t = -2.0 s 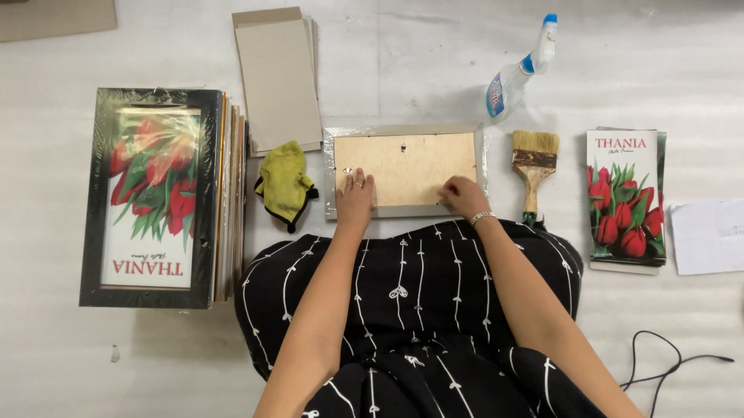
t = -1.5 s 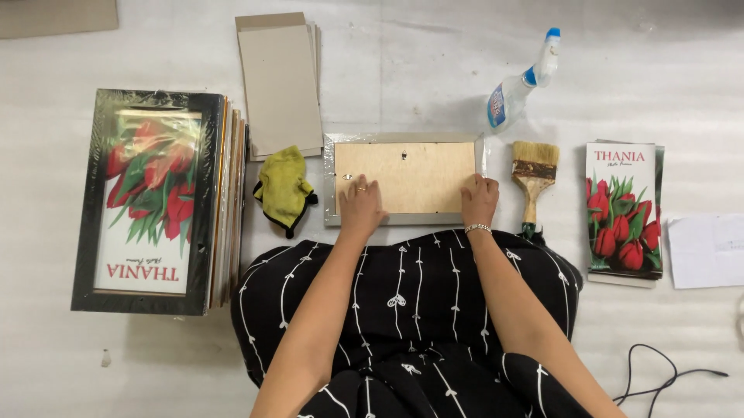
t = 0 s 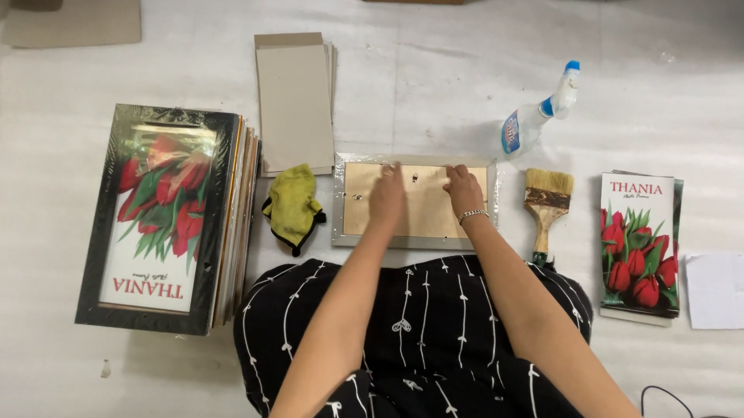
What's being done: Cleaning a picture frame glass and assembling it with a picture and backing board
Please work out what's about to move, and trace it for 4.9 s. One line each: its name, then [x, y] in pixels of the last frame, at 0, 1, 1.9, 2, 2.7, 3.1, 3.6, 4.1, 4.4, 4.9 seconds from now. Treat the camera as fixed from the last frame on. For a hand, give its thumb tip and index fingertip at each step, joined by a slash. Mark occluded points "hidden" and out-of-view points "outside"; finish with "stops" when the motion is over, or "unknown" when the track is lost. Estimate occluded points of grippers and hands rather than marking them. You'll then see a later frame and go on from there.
wide paintbrush with green-tipped handle: [546, 208] [546, 208] [550, 203] [550, 203] [510, 173] [509, 184] [509, 172] [526, 209] [494, 218] [505, 222]
left hand: [397, 192]/[395, 161] [381, 182]/[382, 167] [325, 203]/[276, 206] [326, 202]/[277, 206] [347, 218]/[280, 213] [344, 214]/[282, 213] stops
right hand: [445, 188]/[448, 171] [509, 192]/[522, 179] [541, 202]/[554, 192] [539, 202]/[550, 190] [498, 180]/[496, 165] [495, 181]/[497, 166] [500, 158]/[507, 153] [517, 180]/[527, 191] [484, 185]/[496, 196] [495, 209]/[512, 209]

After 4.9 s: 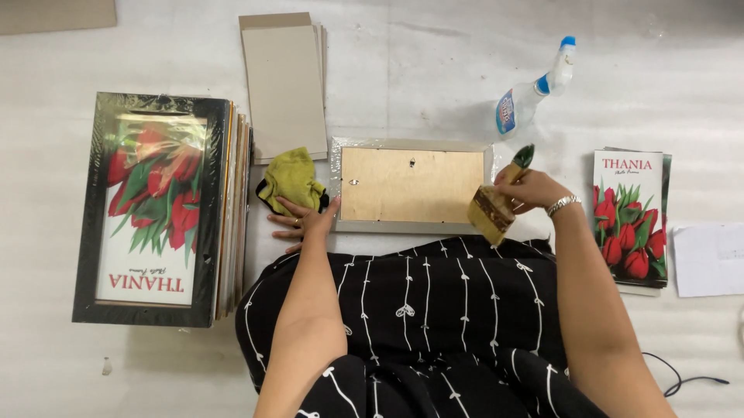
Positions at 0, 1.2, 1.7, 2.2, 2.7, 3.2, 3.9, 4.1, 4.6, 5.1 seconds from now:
wide paintbrush with green-tipped handle: [500, 199] [456, 205] [368, 193] [354, 134] [497, 145] [399, 156] [532, 184] [493, 187] [364, 200] [534, 190]
left hand: [339, 198]/[276, 201] [323, 187]/[280, 197] [312, 186]/[281, 198] [319, 183]/[280, 196] [332, 189]/[282, 197] [330, 187]/[281, 197] [325, 186]/[281, 198] [324, 187]/[281, 199] [313, 184]/[283, 197] [315, 185]/[279, 199]
right hand: [490, 186]/[506, 186] [444, 214]/[448, 204] [358, 192]/[370, 192] [343, 136]/[350, 126] [494, 140]/[501, 148] [389, 156]/[395, 151] [523, 176]/[533, 183] [485, 183]/[492, 190] [357, 201]/[363, 191] [526, 190]/[533, 184]

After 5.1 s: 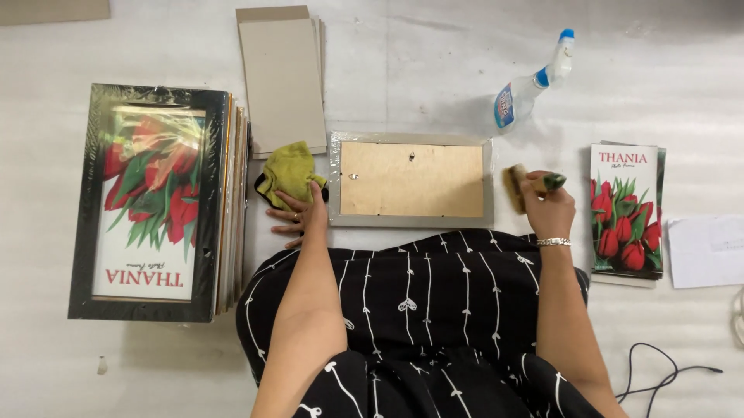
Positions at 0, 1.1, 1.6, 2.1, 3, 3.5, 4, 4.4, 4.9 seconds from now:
wide paintbrush with green-tipped handle: [529, 186] [469, 118] [422, 114] [389, 125] [362, 137] [506, 144] [395, 168] [517, 170] [410, 190]
right hand: [521, 186]/[528, 180] [464, 114]/[472, 107] [415, 112]/[424, 102] [384, 116]/[396, 115] [353, 125]/[365, 118] [501, 137]/[514, 137] [398, 161]/[405, 161] [512, 169]/[523, 166] [413, 188]/[419, 183]

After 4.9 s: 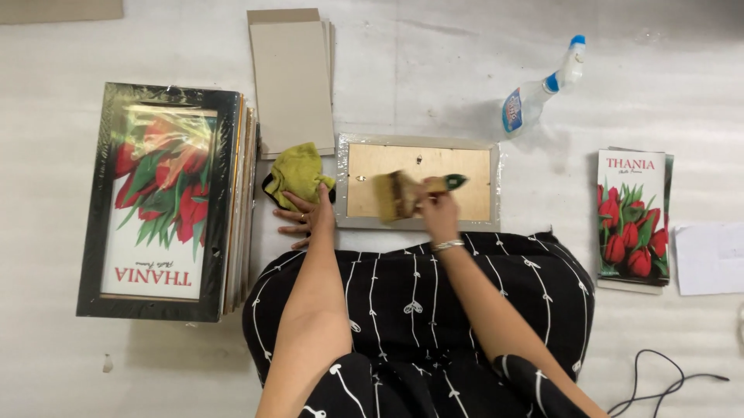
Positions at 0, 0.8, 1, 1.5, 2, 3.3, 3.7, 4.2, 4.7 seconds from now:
wide paintbrush with green-tipped handle: [414, 192] [377, 203] [454, 202] [524, 177] [510, 144] [431, 122] [399, 134] [368, 147] [359, 152]
right hand: [417, 189]/[423, 184] [381, 197]/[386, 190] [462, 199]/[467, 189] [534, 171]/[540, 163] [513, 139]/[518, 133] [429, 123]/[434, 112] [398, 127]/[405, 119] [370, 141]/[375, 134] [359, 145]/[364, 140]

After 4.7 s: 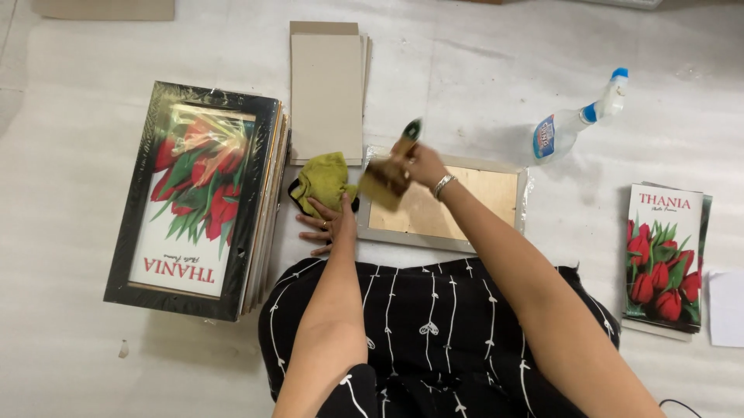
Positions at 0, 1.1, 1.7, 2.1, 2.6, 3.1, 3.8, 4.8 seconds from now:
silver picture frame with wooden backing: [443, 201] [443, 201] [443, 201] [443, 201] [446, 209] [444, 204] [443, 210] [477, 193]
wide paintbrush with green-tipped handle: [392, 170] [502, 349] [594, 381] [661, 399] [658, 344] [602, 259] [643, 282] [643, 282]
left hand: [343, 194]/[307, 200] [341, 191]/[304, 196] [354, 196]/[315, 184] [379, 217]/[348, 197] [377, 226]/[363, 209] [380, 222]/[360, 200] [373, 205]/[356, 192] [372, 203]/[362, 176]
right hand: [391, 162]/[396, 157] [422, 213]/[428, 201] [522, 211]/[530, 205] [537, 204]/[550, 204] [555, 222]/[555, 204] [552, 219]/[549, 209] [519, 210]/[523, 201] [579, 207]/[578, 189]

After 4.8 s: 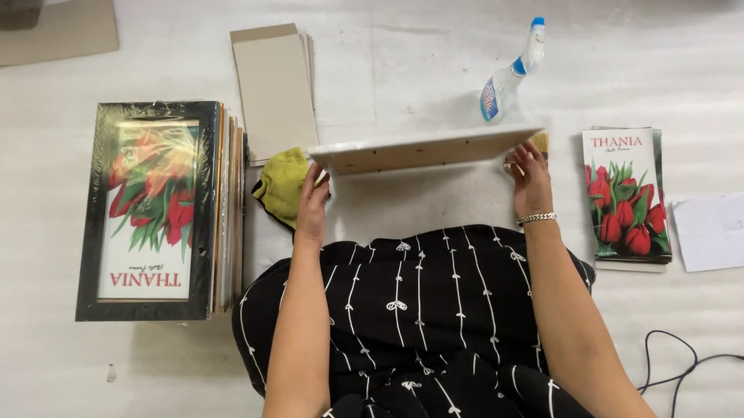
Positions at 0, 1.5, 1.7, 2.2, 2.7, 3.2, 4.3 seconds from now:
silver picture frame with wooden backing: [423, 154] [412, 183] [409, 182] stops
wide paintbrush with green-tipped handle: [539, 146] [539, 146] [539, 146] [538, 181] [524, 157] outside [399, 126]
left hand: [329, 181]/[317, 159] [340, 203]/[329, 199] [341, 208]/[329, 198] [317, 206]/[268, 200] [320, 203]/[287, 193] [322, 205]/[287, 197] [325, 207]/[289, 199]
right hand: [527, 153]/[526, 138] [493, 194]/[494, 179] [487, 192]/[490, 184] [513, 194]/[535, 183] [542, 160]/[569, 145] [487, 188]/[476, 179] [491, 202]/[485, 187]

